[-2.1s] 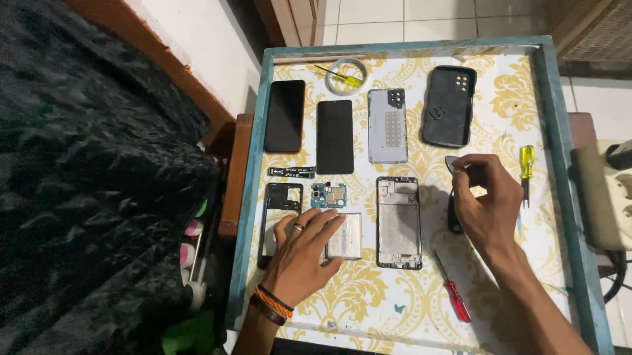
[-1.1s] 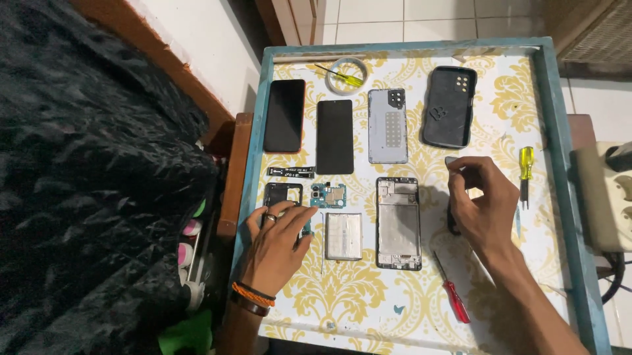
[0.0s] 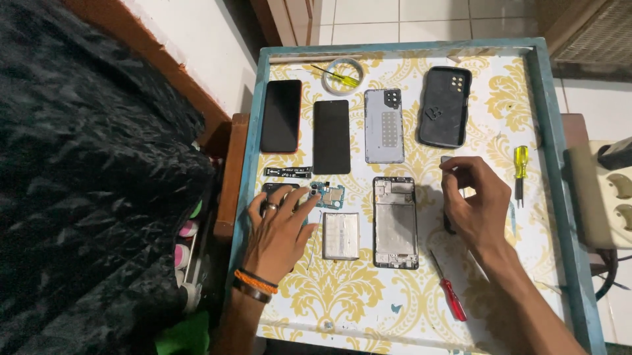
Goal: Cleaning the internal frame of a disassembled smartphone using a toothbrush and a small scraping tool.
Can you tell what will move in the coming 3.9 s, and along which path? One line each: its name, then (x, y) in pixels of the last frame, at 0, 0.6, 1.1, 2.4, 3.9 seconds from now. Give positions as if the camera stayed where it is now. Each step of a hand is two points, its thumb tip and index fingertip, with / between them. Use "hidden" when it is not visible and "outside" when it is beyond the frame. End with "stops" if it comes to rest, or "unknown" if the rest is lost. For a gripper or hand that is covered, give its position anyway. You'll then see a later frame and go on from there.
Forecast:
left hand: (315, 224)/(318, 199) (314, 214)/(323, 196) (311, 253)/(322, 226) (300, 183)/(335, 162) (310, 180)/(330, 161)

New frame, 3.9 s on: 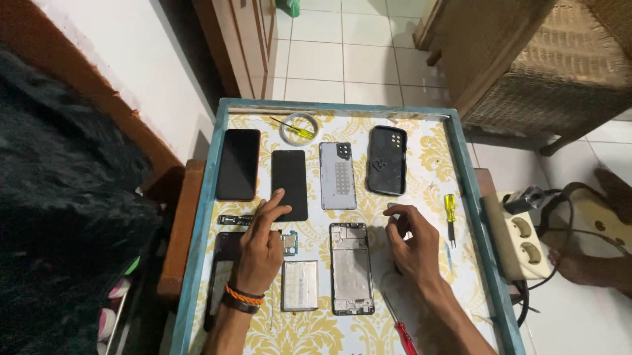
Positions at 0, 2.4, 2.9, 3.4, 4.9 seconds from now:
silver phone internal frame with black rim: (352, 268) (352, 268) (352, 268) (352, 268) (346, 241)
left hand: (271, 227)/(290, 208) (261, 225)/(285, 209) (267, 222)/(289, 212) (264, 226)/(287, 219) (338, 212)/(343, 186)

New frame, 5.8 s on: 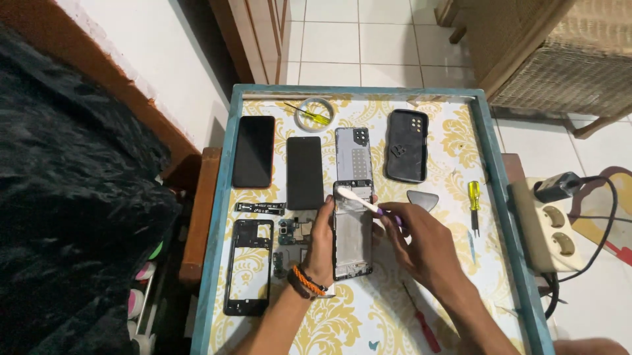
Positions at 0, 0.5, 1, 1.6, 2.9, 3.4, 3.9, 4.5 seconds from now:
silver phone internal frame with black rim: (353, 230) (350, 234) (342, 230) (345, 228) (335, 223) (338, 229) (341, 230) (332, 224)
white and purple toothbrush: (381, 211) (376, 210) (400, 200) (366, 217) (381, 201) (402, 195) (386, 202) (358, 210)
left hand: (344, 195)/(356, 187) (326, 204)/(372, 206) (315, 201)/(365, 199) (319, 218)/(333, 204) (302, 204)/(333, 191) (305, 200)/(362, 193) (313, 204)/(355, 195) (298, 199)/(346, 188)
right hand: (385, 220)/(376, 205) (382, 216)/(379, 208) (398, 205)/(398, 196) (370, 223)/(371, 211) (378, 209)/(377, 200) (405, 199)/(403, 193) (389, 213)/(388, 198) (362, 221)/(359, 206)

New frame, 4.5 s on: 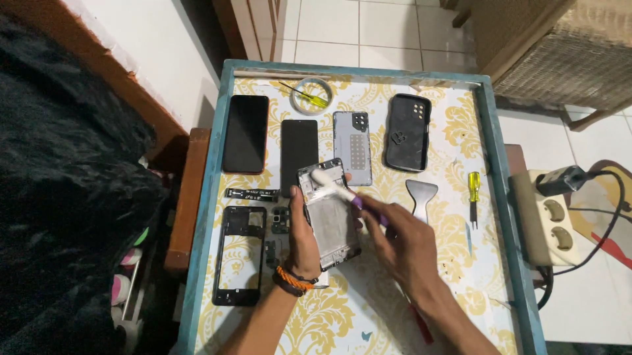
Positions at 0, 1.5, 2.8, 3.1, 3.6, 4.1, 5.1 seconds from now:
silver phone internal frame with black rim: (329, 214) (279, 196) (303, 202) (308, 203) (296, 199) (304, 204) (320, 210)
white and purple toothbrush: (357, 201) (358, 234) (365, 208) (361, 203) (373, 214) (353, 210) (357, 203)
left hand: (293, 188)/(345, 177) (232, 183)/(281, 156) (262, 179)/(311, 160) (268, 176)/(314, 161) (255, 177)/(303, 158) (267, 182)/(305, 161) (288, 197)/(299, 182)
right hand: (361, 213)/(359, 197) (367, 241)/(360, 239) (369, 219)/(364, 209) (361, 212)/(357, 204) (379, 225)/(373, 216) (357, 226)/(351, 215) (358, 220)/(353, 209)

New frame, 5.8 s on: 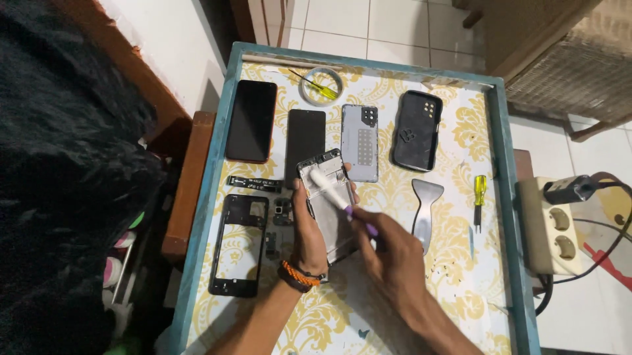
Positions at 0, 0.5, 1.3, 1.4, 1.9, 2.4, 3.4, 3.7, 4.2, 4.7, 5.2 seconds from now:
silver phone internal frame with black rim: (327, 207) (340, 212) (336, 213) (333, 213) (334, 210) (372, 230) (372, 235) (348, 219) (340, 212) (341, 212) (330, 207)
white and purple toothbrush: (351, 211) (362, 201) (373, 193) (348, 214) (396, 192) (405, 199) (435, 189) (497, 179) (452, 189) (412, 198) (405, 197)
left hand: (299, 189)/(322, 170) (309, 199)/(306, 181) (307, 208)/(301, 185) (306, 197)/(318, 174) (299, 186)/(350, 175) (353, 219)/(367, 199) (343, 224)/(348, 206) (319, 192)/(367, 182) (307, 183)/(360, 173) (307, 182)/(355, 173) (294, 176)/(344, 165)
right hand: (357, 225)/(356, 210) (363, 222)/(361, 206) (371, 216)/(369, 201) (358, 231)/(356, 213) (398, 203)/(395, 194) (378, 214)/(383, 204) (420, 203)/(418, 206) (478, 198)/(469, 205) outside (424, 203)/(413, 204) (412, 204)/(400, 209)

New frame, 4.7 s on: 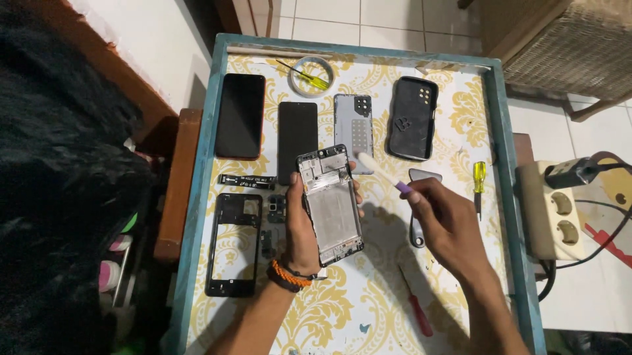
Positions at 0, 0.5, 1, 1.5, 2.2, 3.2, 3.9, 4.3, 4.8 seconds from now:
silver phone internal frame with black rim: (330, 205) (318, 201) (346, 198) (340, 193) (349, 205) (314, 186) stops
white and purple toothbrush: (403, 187) (396, 186) (368, 210) (405, 183) (375, 192) (375, 234) (394, 228) (390, 234) (391, 228)
left hand: (292, 176)/(344, 164) (279, 170)/(332, 156) (330, 185)/(327, 156) (307, 172)/(351, 164) (316, 192)/(339, 183) (283, 169)/(328, 158) (287, 173)/(332, 166) (288, 170)/(337, 164) (288, 169)/(332, 160)
right hand: (415, 192)/(404, 194) (404, 193)/(392, 199) (362, 220)/(364, 220) (393, 188)/(385, 189) (391, 195)/(385, 202) (382, 226)/(382, 238) (397, 227)/(393, 235) (397, 228)/(388, 232) (401, 224)/(394, 233)

